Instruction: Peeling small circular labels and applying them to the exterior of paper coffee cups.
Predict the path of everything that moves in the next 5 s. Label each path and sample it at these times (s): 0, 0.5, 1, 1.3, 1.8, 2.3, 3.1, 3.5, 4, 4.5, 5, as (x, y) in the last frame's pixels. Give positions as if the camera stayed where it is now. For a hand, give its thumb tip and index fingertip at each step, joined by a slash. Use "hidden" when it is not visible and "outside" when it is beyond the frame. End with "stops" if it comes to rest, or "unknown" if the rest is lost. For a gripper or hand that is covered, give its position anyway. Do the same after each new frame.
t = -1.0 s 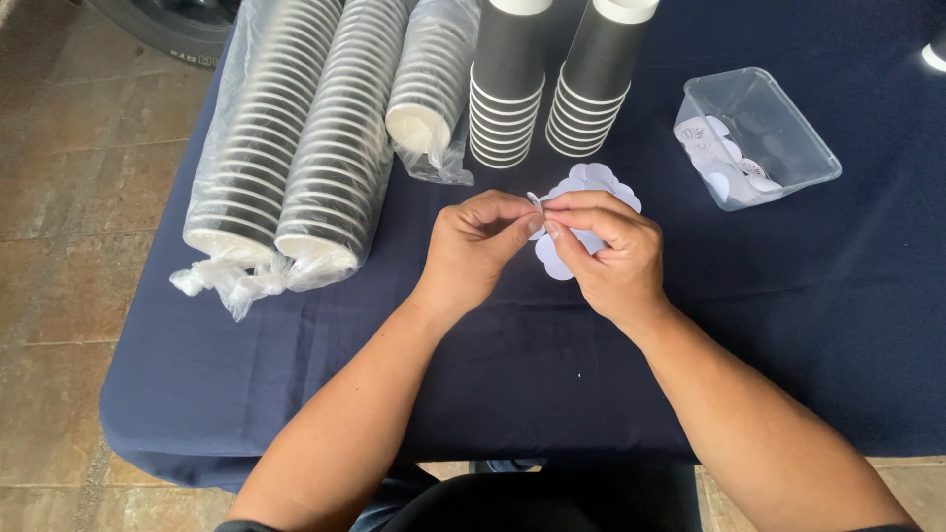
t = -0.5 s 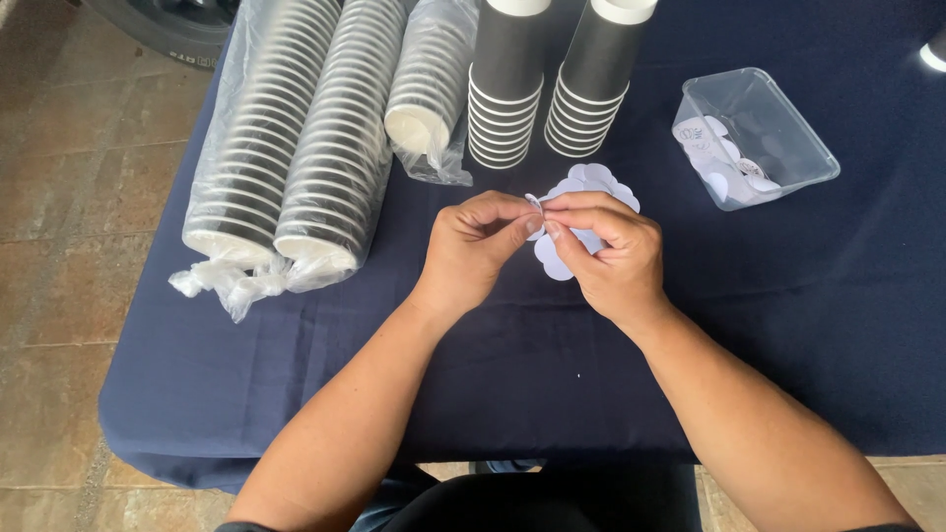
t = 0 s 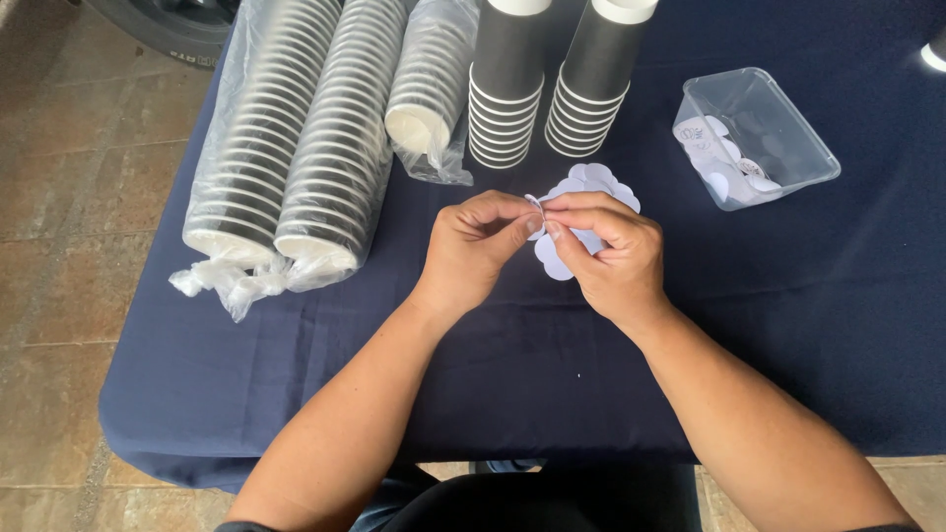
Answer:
round white printed label: (537, 214) (536, 214) (536, 214) (536, 214) (536, 215) (537, 213) (536, 216) (537, 220) (541, 210) (546, 265) (734, 95)
round white label backing paper: hidden hidden hidden hidden hidden hidden hidden (543, 224) (574, 207) hidden hidden
left hand: (540, 217)/(544, 208) (541, 217)/(544, 209) (540, 219)/(544, 208) (542, 219)/(544, 209) (543, 219)/(545, 209) (538, 221)/(544, 211) (535, 229)/(542, 222) (535, 225)/(541, 225) (531, 215)/(532, 217) (549, 250)/(519, 199) (634, 73)/outside
right hand: (548, 220)/(545, 216) (549, 220)/(546, 215) (548, 220)/(545, 215) (548, 220)/(545, 216) (549, 219)/(546, 215) (545, 219)/(542, 215) (543, 223)/(541, 221) (549, 220)/(543, 219) (593, 186)/(588, 180) (563, 259)/(552, 253) (701, 147)/(730, 110)

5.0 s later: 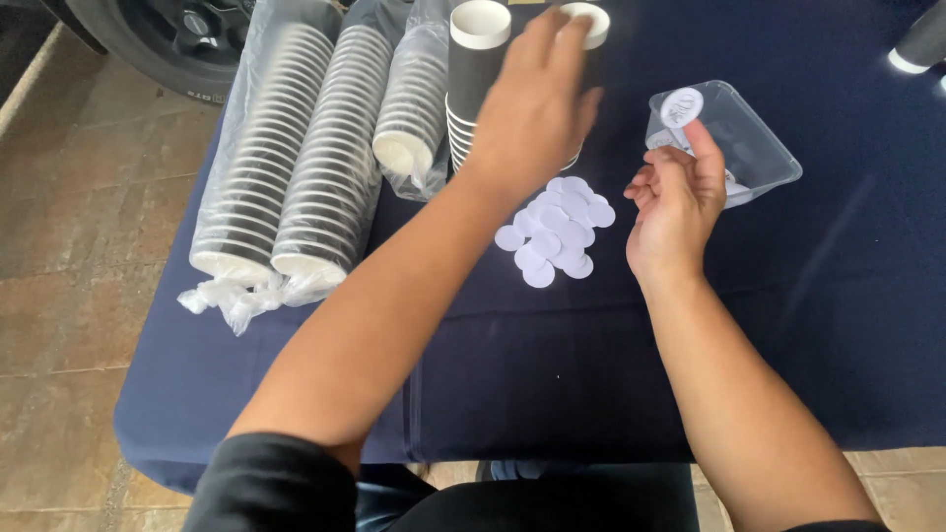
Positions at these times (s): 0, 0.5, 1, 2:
round white printed label: (681, 108) (707, 105) (610, 139) (582, 139)
stack of black paper cups: (579, 71) (580, 107) (535, 197) (479, 229)
left hand: (587, 93)/(598, 20) (608, 79)/outside (514, 196)/(485, 110) (491, 208)/(449, 180)
right hand: (656, 156)/(681, 121) (661, 153)/(705, 119) (633, 150)/(610, 142) (492, 267)/(589, 161)

